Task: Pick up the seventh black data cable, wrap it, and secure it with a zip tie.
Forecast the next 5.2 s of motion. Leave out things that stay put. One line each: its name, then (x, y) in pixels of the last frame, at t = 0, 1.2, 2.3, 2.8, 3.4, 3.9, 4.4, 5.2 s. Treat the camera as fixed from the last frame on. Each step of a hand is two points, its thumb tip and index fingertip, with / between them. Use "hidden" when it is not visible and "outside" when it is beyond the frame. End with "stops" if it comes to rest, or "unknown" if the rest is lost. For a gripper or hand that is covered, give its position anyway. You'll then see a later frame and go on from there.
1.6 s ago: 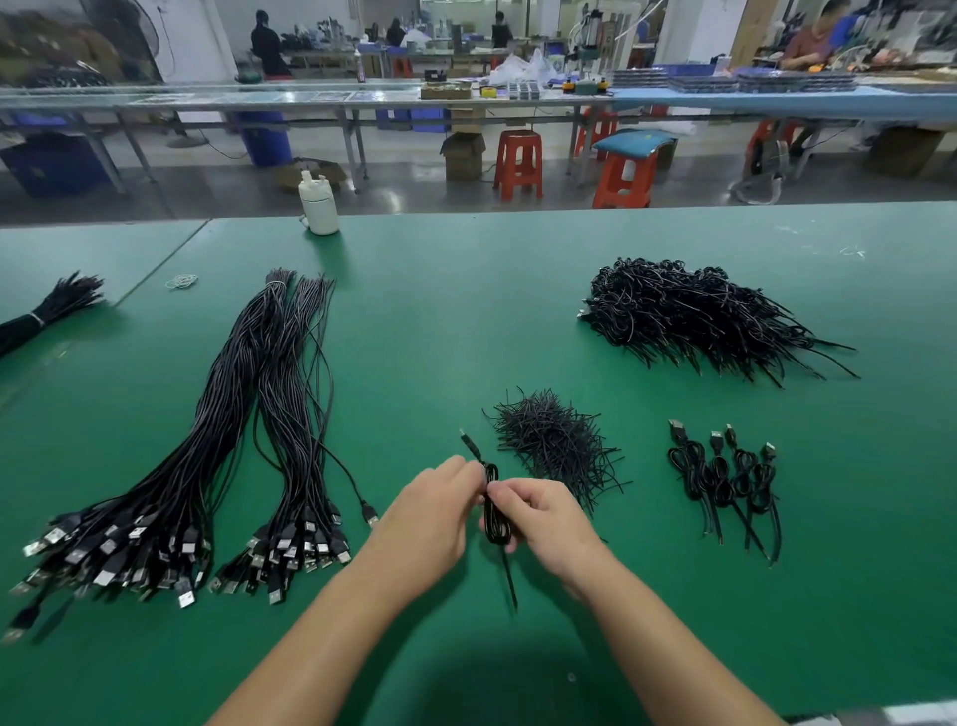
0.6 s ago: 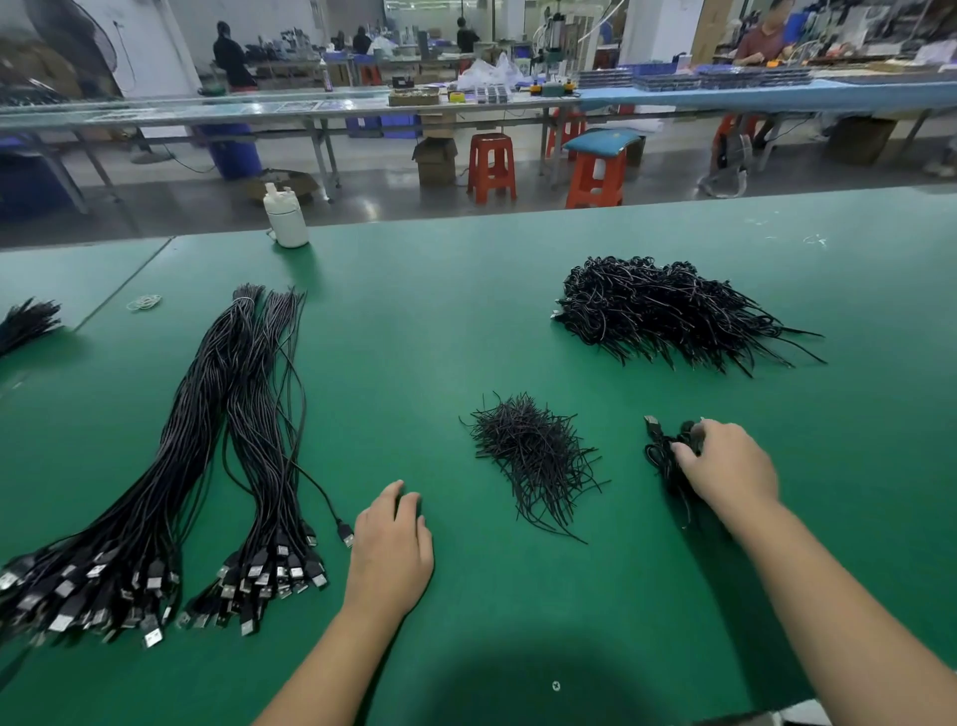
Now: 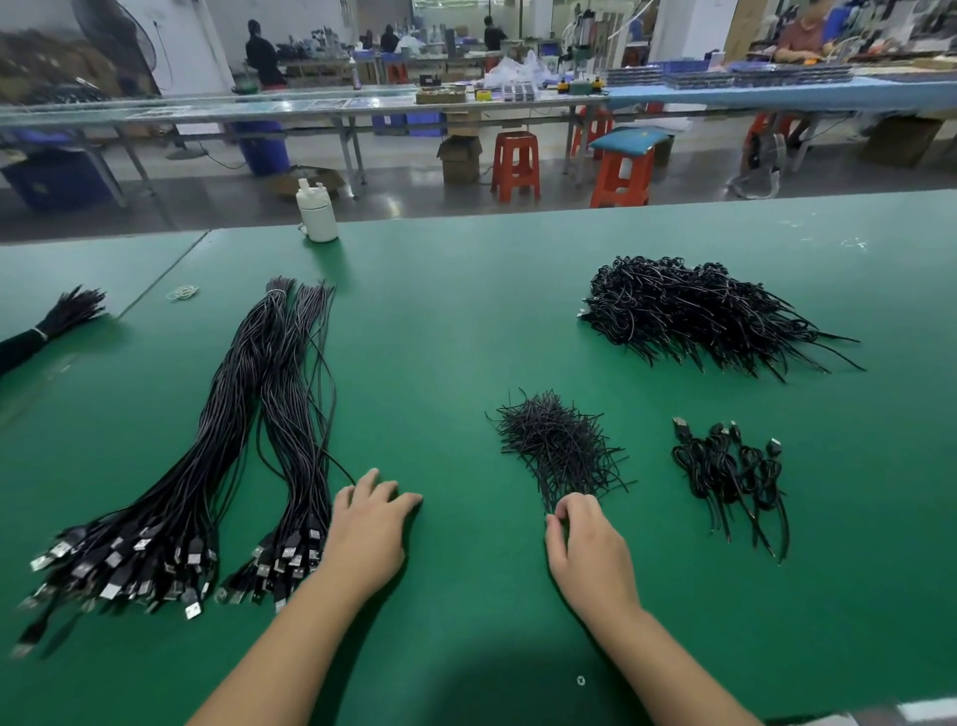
black USB data cable: (330, 457) (472, 486) (460, 511) (438, 537) (431, 519) (457, 485) (459, 505) (493, 498)
left hand: (379, 525)/(416, 480) (467, 468)/(466, 463) (435, 518)/(447, 553) (406, 450)/(434, 470) (392, 429)/(411, 434) (441, 471)/(461, 489) (456, 459)/(472, 476) (499, 489)/(488, 527)
right hand: (552, 515)/(558, 524) (477, 507)/(450, 503) (471, 498)/(478, 528) (486, 523)/(489, 551) (462, 532)/(473, 561) (473, 498)/(478, 522) (465, 545)/(463, 540) (492, 522)/(488, 516)

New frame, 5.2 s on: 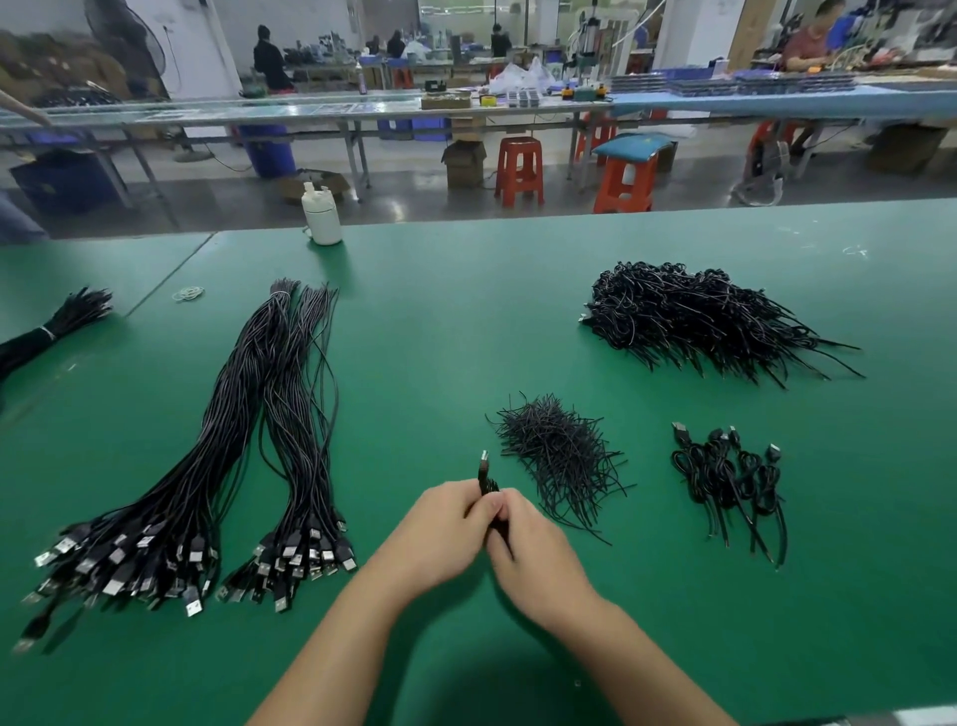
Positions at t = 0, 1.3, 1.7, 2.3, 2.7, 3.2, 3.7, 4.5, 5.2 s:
black USB data cable: (492, 500) hidden hidden (478, 518) (476, 505) (479, 497) (485, 480) (466, 502) (462, 524)
thin black zip tie: hidden hidden hidden hidden (442, 497) (472, 502) (474, 496) (473, 490) (464, 517)
left hand: (499, 491)/(486, 529) (558, 509)/(537, 507) (526, 510)/(528, 513) (465, 468)/(477, 460) (435, 505)/(441, 508) (462, 507)/(473, 509) (457, 499)/(462, 500) (457, 485)/(470, 493) (468, 499)/(461, 524)

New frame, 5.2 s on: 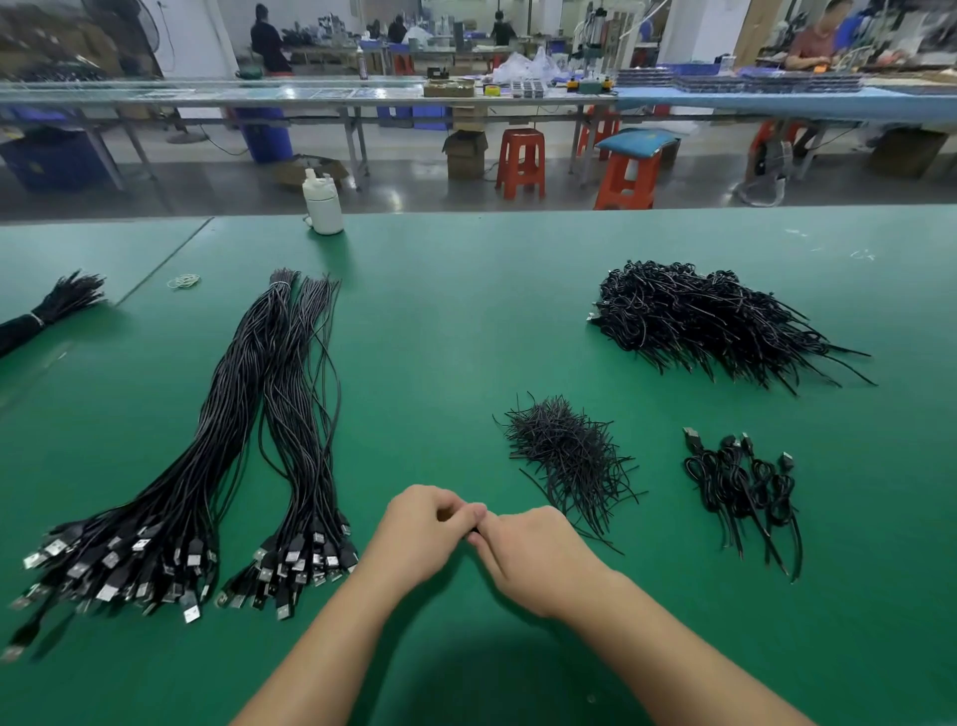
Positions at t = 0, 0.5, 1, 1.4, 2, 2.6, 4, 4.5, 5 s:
black USB data cable: (474, 531) (479, 533) (474, 516) (484, 512) (487, 503) (483, 495) (508, 513) (567, 497) (729, 472)
thin black zip tie: (476, 524) (476, 518) (462, 504) (469, 493) (478, 496) (470, 490) (502, 498) hidden hidden
left hand: (480, 505)/(473, 531) (473, 530)/(478, 538) (463, 507)/(463, 517) (478, 504)/(477, 507) (471, 494)/(468, 502) (464, 489)/(464, 497) (465, 516)/(487, 515) (478, 520)/(479, 496) (449, 526)/(457, 512)
right hand: (471, 530)/(480, 525) (471, 539)/(494, 541) (507, 509)/(486, 485) (496, 501)/(477, 480) (488, 490)/(496, 481) (476, 507)/(462, 474) (501, 492)/(492, 523) (566, 486)/(561, 502) (715, 473)/(756, 489)

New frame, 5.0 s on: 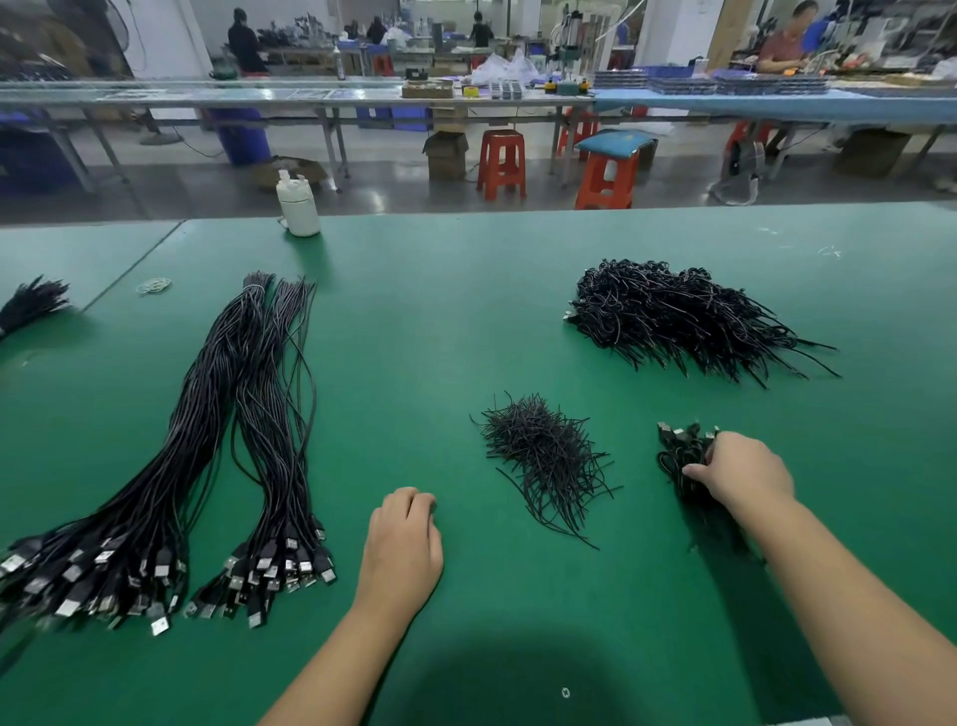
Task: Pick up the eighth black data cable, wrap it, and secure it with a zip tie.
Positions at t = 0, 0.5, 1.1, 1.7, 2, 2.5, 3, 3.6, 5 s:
black USB data cable: hidden hidden hidden (300, 448) (387, 440) (429, 446) (433, 490) (475, 499) (444, 472)
left hand: (426, 527)/(433, 512) (422, 530)/(428, 516) (313, 494)/(282, 480) (305, 475)/(291, 488) (425, 479)/(428, 487) (448, 443)/(453, 469) (426, 443)/(475, 442) (454, 504)/(458, 551) (429, 485)/(436, 519)
right hand: (687, 465)/(725, 480) (572, 468)/(585, 488) (561, 469)/(578, 496) (574, 465)/(584, 494) (547, 476)/(516, 447) (454, 484)/(444, 436) (442, 477)/(435, 513) (472, 461)/(484, 497) (459, 461)/(455, 487)

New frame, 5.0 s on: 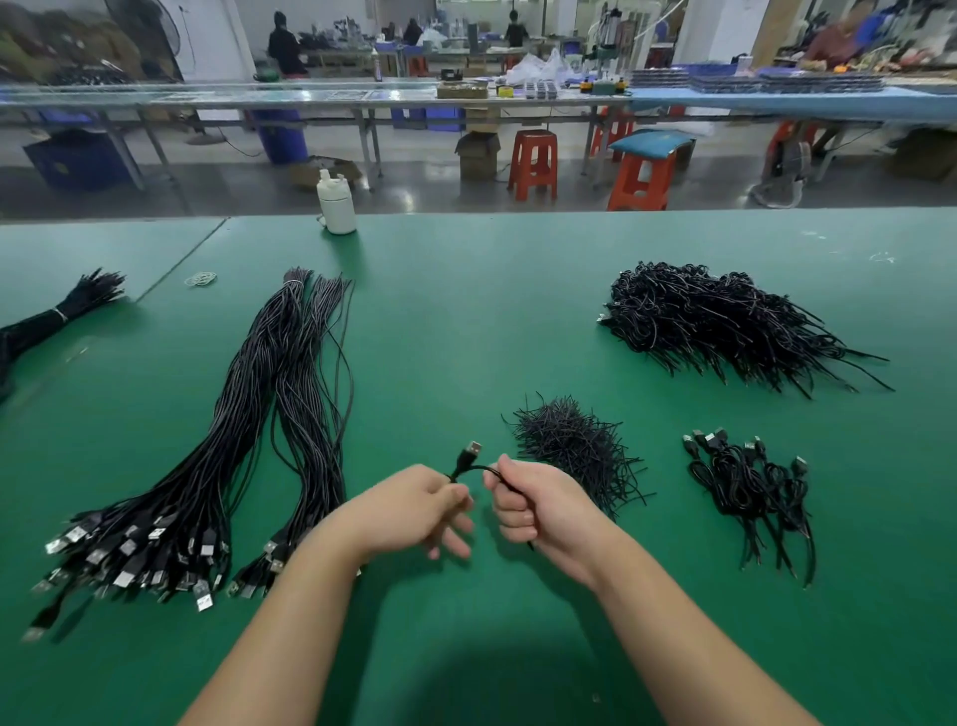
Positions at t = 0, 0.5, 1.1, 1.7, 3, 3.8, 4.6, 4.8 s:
black USB data cable: (478, 470) (437, 485) (468, 512) (477, 511) (520, 510) (544, 505) (514, 492) (526, 541)
thin black zip tie: hidden hidden hidden hidden (489, 465) (526, 507) (505, 509) (518, 526)
left hand: (463, 483)/(469, 516) (436, 448)/(464, 451) (483, 466)/(493, 492) (495, 487)/(518, 524) (486, 428)/(500, 458) (523, 496)/(515, 498) (498, 515)/(499, 513) (498, 515)/(510, 521)
right hand: (495, 460)/(490, 486) (473, 500)/(475, 531) (449, 549)/(463, 521) (458, 538)/(469, 523) (520, 528)/(528, 547) (543, 524)/(549, 550) (515, 509)/(518, 540) (513, 522)/(519, 543)

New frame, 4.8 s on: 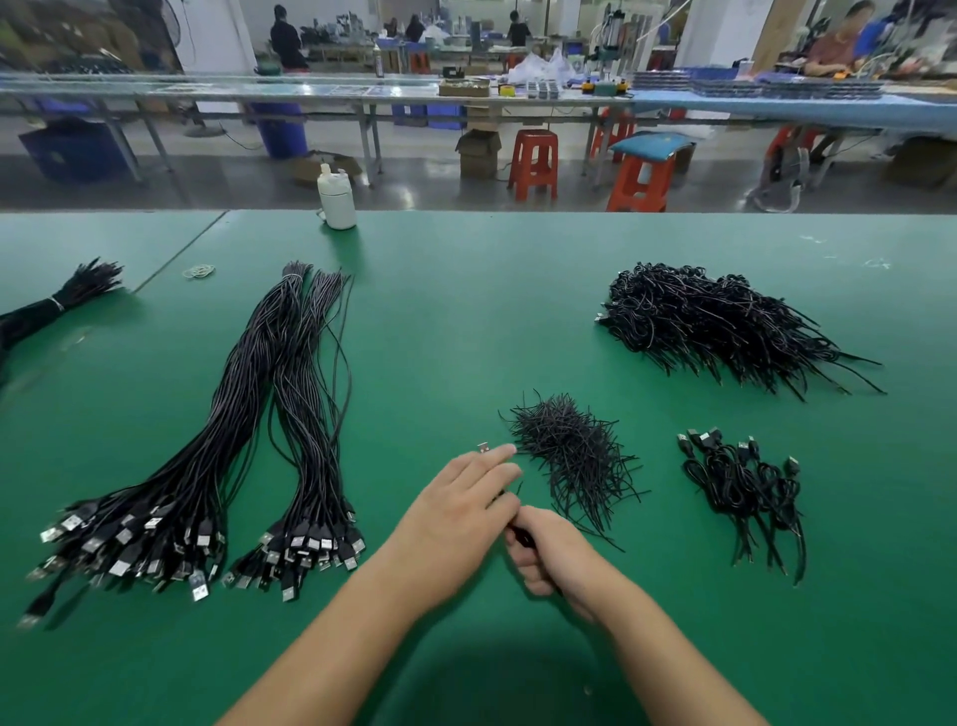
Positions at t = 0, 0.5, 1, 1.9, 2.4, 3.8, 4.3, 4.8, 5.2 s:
black USB data cable: (522, 534) (495, 511) (492, 520) (491, 518) (489, 497) (508, 516) (499, 490) (519, 514) (610, 492)
thin black zip tie: (514, 519) (494, 506) (502, 516) (482, 504) (481, 494) (498, 493) (491, 494) (519, 497) hidden
left hand: (496, 509)/(507, 514) (488, 502)/(490, 512) (508, 529)/(505, 528) (488, 506)/(481, 502) (485, 503)/(482, 500) (487, 503)/(485, 507) (488, 498)/(482, 504) (476, 503)/(497, 504) (484, 507)/(486, 485)
right hand: (510, 516)/(516, 536) (490, 518)/(503, 526) (502, 531)/(510, 538) (505, 509)/(484, 474) (495, 511)/(484, 494) (499, 485)/(493, 487) (498, 501)/(494, 494) (512, 493)/(524, 533) (601, 474)/(603, 487)

